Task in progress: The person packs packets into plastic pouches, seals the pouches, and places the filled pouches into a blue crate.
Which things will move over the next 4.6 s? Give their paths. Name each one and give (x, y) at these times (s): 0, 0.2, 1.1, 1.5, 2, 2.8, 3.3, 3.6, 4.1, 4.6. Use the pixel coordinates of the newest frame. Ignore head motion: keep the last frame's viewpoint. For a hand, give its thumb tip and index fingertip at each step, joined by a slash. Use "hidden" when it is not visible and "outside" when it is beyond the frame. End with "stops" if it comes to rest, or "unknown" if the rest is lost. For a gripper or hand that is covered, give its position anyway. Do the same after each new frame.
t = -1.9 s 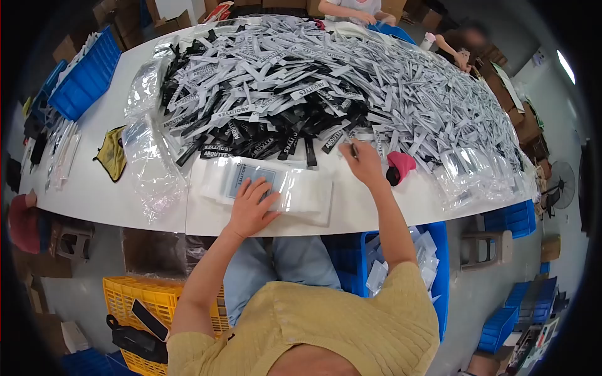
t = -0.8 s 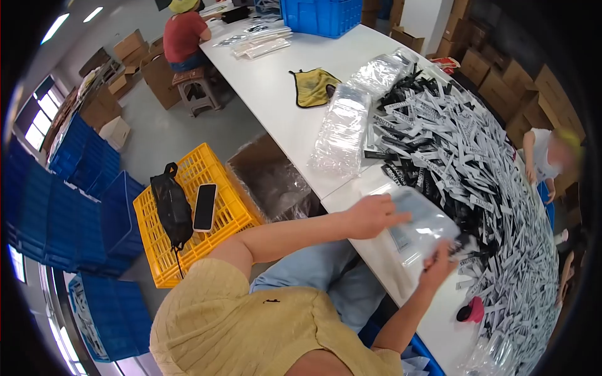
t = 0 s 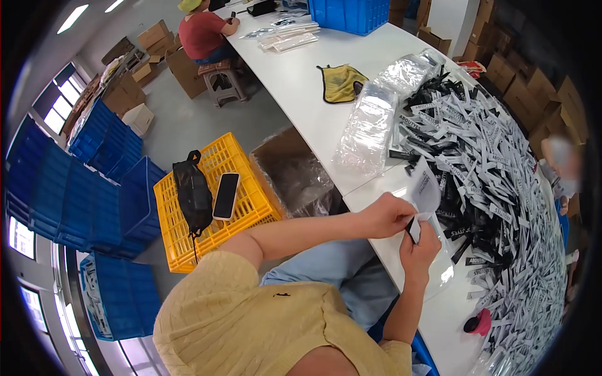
clear printed plastic pouch: (423, 192) (432, 199) (427, 195) (421, 186) (412, 183) (400, 206) (352, 229) (352, 229) (353, 233) (360, 244)
bunch of black and white packets: (414, 228) (412, 230) (415, 214) (417, 192) (405, 185) (394, 201) (339, 229) (347, 232) (348, 237) (357, 245)
left hand: (405, 225)/(416, 218) (407, 213)/(417, 208) (401, 225)/(430, 218) (400, 222)/(426, 206) (401, 231)/(431, 215) (387, 167)/(387, 167) (374, 223)/(379, 221) (385, 212)/(383, 214) (393, 210)/(388, 214) (375, 227)/(376, 221)
right hand: (410, 228)/(416, 227) (407, 231)/(414, 227) (407, 224)/(405, 217) (398, 227)/(394, 228) (409, 216)/(412, 213) (399, 237)/(399, 230) (391, 234)/(383, 234) (400, 224)/(393, 225) (391, 223)/(387, 226) (388, 234)/(388, 236)

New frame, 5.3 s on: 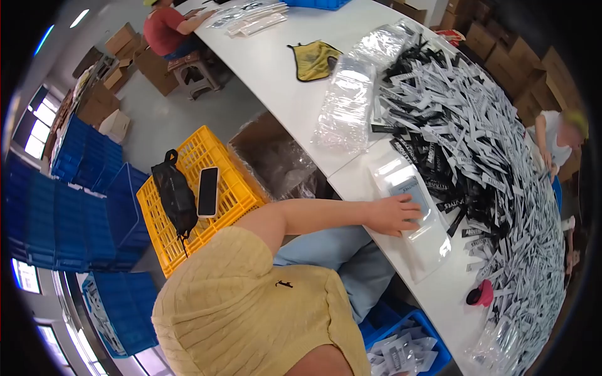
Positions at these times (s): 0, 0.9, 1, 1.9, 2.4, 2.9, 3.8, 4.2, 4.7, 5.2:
clear printed plastic pouch: (417, 211) (417, 211) (417, 211) (417, 211) (422, 208) (423, 207) (425, 165) (440, 173) (443, 147) (408, 146)
bunch of black and white packets: hidden hidden (383, 97) (447, 195) (388, 223) (441, 233) (422, 201) (424, 198) (434, 169) (406, 150)
left hand: (397, 237)/(415, 227) (398, 233)/(414, 223) (400, 233)/(415, 223) (409, 223)/(410, 215) (414, 198)/(410, 194) (418, 204)/(431, 200) (409, 189)/(413, 188) (411, 178)/(427, 170) (418, 191)/(445, 180) (406, 189)/(431, 165)
right hand: (418, 370)/(427, 374) (387, 99)/(392, 105) (380, 99)/(387, 101) (430, 180)/(424, 191) (383, 215)/(388, 221) (432, 218)/(424, 223) (415, 192)/(420, 193) (418, 189)/(424, 194) (421, 188)/(422, 184) (409, 186)/(404, 188)

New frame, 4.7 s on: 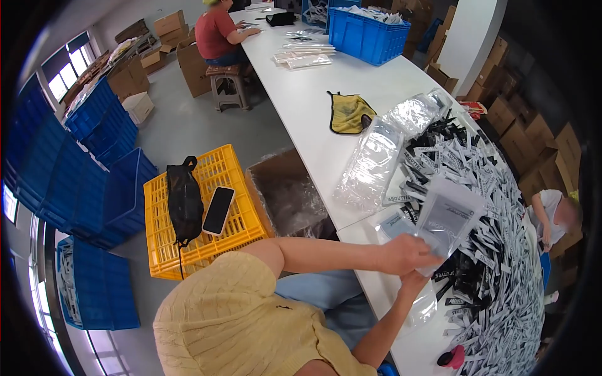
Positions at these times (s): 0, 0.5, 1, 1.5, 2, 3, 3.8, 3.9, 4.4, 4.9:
clear printed plastic pouch: (446, 222) (420, 216) (407, 253) (371, 255) (392, 276) hidden hidden hidden hidden hidden
bunch of black and white packets: (435, 243) (417, 222) (397, 254) (365, 256) (382, 276) hidden hidden hidden hidden hidden
clear printed plastic pouch: hidden hidden hidden hidden hidden (408, 273) (408, 273) (408, 273) (418, 267) (425, 258)
bunch of black and white packets: hidden hidden hidden hidden hidden hidden (468, 305) (463, 323) (453, 306) (423, 294)
left hand: (418, 260)/(444, 255) (408, 256)/(434, 239) (405, 241)/(420, 239) (402, 247)/(395, 245) (405, 258)/(411, 248) (395, 287)/(413, 285) (397, 286)/(413, 283) (403, 284)/(416, 280) (417, 285)/(435, 289) (415, 279)/(427, 276)
right hand: (420, 257)/(422, 253) (411, 254)/(406, 255) (407, 256)/(402, 255) (400, 257)/(397, 260) (415, 291)/(412, 292) (466, 311)/(468, 308) (463, 307)/(461, 310) (463, 315)/(459, 320) (441, 302)/(435, 308) (415, 286)/(421, 289)

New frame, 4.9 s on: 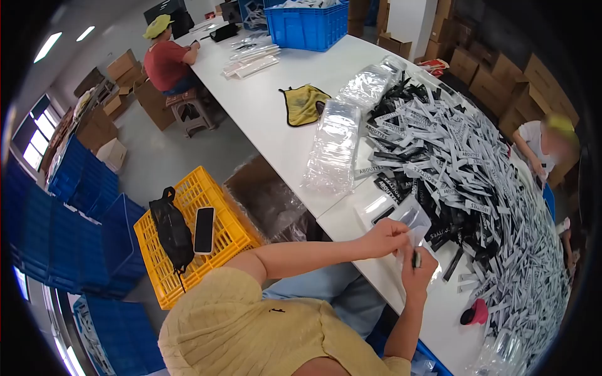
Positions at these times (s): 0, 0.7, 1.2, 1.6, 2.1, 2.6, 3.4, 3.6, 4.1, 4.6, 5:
clear printed plastic pouch: (410, 222) (421, 193) (422, 189) (404, 193) (413, 203) (408, 203) (350, 243) (349, 260) (346, 263) (368, 277) outside
bunch of black and white packets: (416, 258) (426, 241) (418, 212) (403, 197) (410, 201) (406, 200) (345, 242) (346, 262) (347, 263) (367, 279) outside
left hand: (402, 246)/(414, 239) (405, 224)/(429, 215) (407, 232)/(433, 214) (397, 231)/(420, 207) (402, 214)/(404, 198) (404, 217)/(408, 206) (368, 240)/(365, 233) (377, 248)/(365, 241) (372, 248)/(368, 242) (406, 244)/(400, 245) (401, 261)/(412, 254)
right hand: (404, 253)/(412, 254) (416, 238)/(426, 232) (413, 228)/(405, 229) (402, 229)/(397, 232) (409, 237)/(412, 235) (408, 237)/(411, 233) (384, 255)/(378, 255) (382, 255)/(380, 254) (379, 252)/(381, 255) (415, 275)/(409, 280) (441, 373)/(446, 375)

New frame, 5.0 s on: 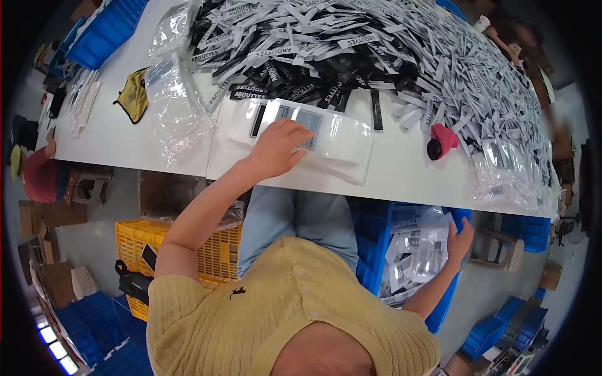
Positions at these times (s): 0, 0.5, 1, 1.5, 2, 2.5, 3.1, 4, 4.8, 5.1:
clear printed plastic pouch: (312, 131) (312, 131) (312, 131) (312, 131) (301, 123) (306, 131) (284, 107) (261, 59) (232, 85) (223, 108)
bunch of black and white packets: (376, 110) (371, 96) (378, 98) (388, 119) (420, 122) (398, 144) (315, 137) (312, 114) (218, 114) (205, 131)
left hand: (304, 151)/(310, 136) (312, 162)/(319, 142) (312, 161)/(319, 142) (312, 162)/(321, 143) (299, 130)/(295, 135) (308, 130)/(306, 121) (311, 141)/(311, 130) (270, 111)/(289, 79) (253, 134)/(251, 101) (254, 152)/(251, 118)
right hand: (452, 219)/(459, 217) (378, 104)/(381, 99) (385, 108)/(384, 105) (387, 124)/(388, 115) (400, 121)/(398, 127) (382, 137)/(383, 146) (313, 133)/(323, 133) (306, 116)/(317, 109) (252, 135)/(249, 127) (259, 145)/(253, 147)

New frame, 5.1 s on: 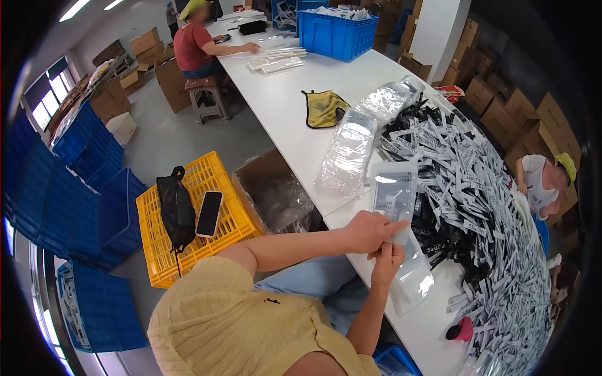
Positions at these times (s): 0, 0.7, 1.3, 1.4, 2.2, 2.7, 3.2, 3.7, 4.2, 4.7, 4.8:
clear printed plastic pouch: (392, 199) (387, 197) (383, 202) (368, 208) (343, 229) (335, 262) (351, 232) (342, 244) (355, 236) (360, 245) (360, 256)
bunch of black and white packets: (391, 207) (383, 194) (379, 202) (364, 201) (343, 231) (336, 264) (343, 237) (338, 246) (354, 237) (357, 251) (356, 261)
left hand: (387, 241)/(408, 225) (388, 237)/(407, 217) (378, 243)/(410, 226) (378, 234)/(414, 223) (369, 214)/(366, 214) (371, 187)/(377, 196) (362, 231)/(364, 227) (370, 230)/(365, 231) (365, 227)/(360, 222) (369, 219)/(373, 223) (369, 227)/(371, 231)
right hand: (389, 240)/(383, 237) (392, 227)/(390, 225) (387, 230)/(389, 224) (377, 236)/(380, 229) (386, 222)/(382, 226) (384, 245)/(386, 246) (380, 234)/(377, 238) (375, 235)/(375, 237) (375, 230)/(376, 232) (390, 235)/(382, 236) (392, 245)/(385, 245)

